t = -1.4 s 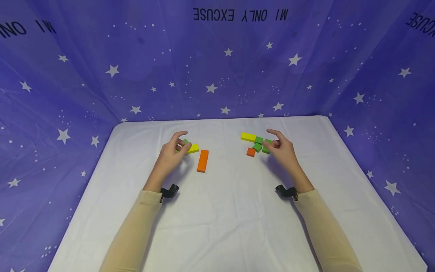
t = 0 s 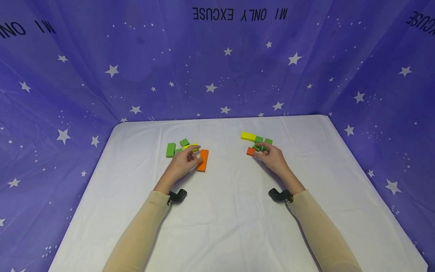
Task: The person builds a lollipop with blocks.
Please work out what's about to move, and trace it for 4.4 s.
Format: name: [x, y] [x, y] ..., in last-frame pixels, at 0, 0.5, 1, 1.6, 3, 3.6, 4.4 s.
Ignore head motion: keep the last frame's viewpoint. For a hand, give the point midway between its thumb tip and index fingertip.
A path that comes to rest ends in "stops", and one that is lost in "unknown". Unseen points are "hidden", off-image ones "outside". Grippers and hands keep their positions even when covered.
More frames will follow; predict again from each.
long orange block: [203, 161] [204, 161] [212, 165] [221, 168] [227, 172] stops
small orange cube: [251, 152] [251, 152] [251, 152] [251, 153] [235, 151] [228, 156] [227, 158]
left hand: [199, 154] [203, 159] [210, 163] [219, 168] [227, 174] stops
right hand: [254, 150] [253, 152] [252, 153] [252, 154] [237, 151] [230, 155] [229, 158]

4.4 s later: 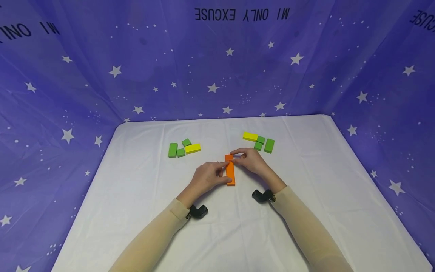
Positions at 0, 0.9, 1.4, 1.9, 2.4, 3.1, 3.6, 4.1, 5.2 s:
right hand: [230, 158] [230, 158] [231, 158] [231, 158] [241, 148] [264, 142] [261, 145] [260, 144] [257, 137]

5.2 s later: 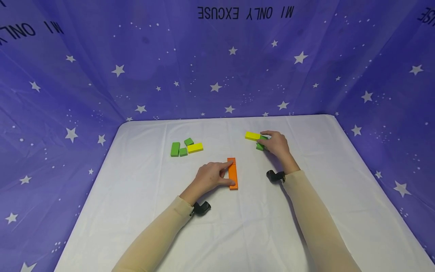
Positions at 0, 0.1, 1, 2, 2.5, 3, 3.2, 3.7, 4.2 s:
yellow rectangular block: [253, 136] [253, 136] [252, 137] [247, 140] [241, 146] [234, 154] [234, 156] stops
right hand: [259, 137] [259, 137] [258, 138] [253, 142] [246, 147] [240, 154] [239, 156] stops

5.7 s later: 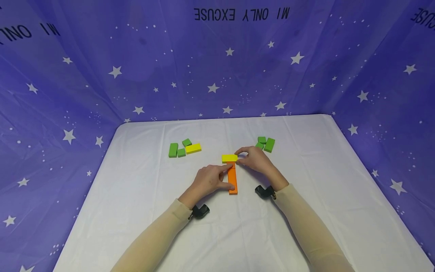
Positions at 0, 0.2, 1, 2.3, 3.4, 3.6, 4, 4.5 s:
small green cube: [260, 146] [260, 146] [260, 146] [260, 146] [256, 147] [254, 146] [249, 146] [244, 147]
right hand: [235, 159] [235, 160] [240, 153] [262, 147] [259, 147] [257, 146] [252, 146] [246, 148]

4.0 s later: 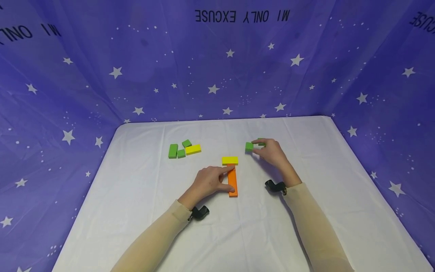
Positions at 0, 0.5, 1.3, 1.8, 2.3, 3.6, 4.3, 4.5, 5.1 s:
small green cube: [249, 147] [244, 148] [236, 150] [234, 152] stops
right hand: [251, 147] [246, 149] [239, 150] [236, 153] stops

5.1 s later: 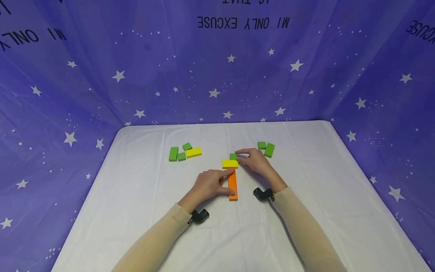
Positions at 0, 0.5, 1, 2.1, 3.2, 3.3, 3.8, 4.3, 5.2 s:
small green cube: [262, 145] [262, 145] [262, 145] [262, 146] [258, 146] [257, 146] [255, 146] [249, 146] [240, 147]
right hand: [235, 156] [238, 153] [254, 144] [263, 145] [260, 145] [260, 145] [257, 144] [250, 145] [242, 146]

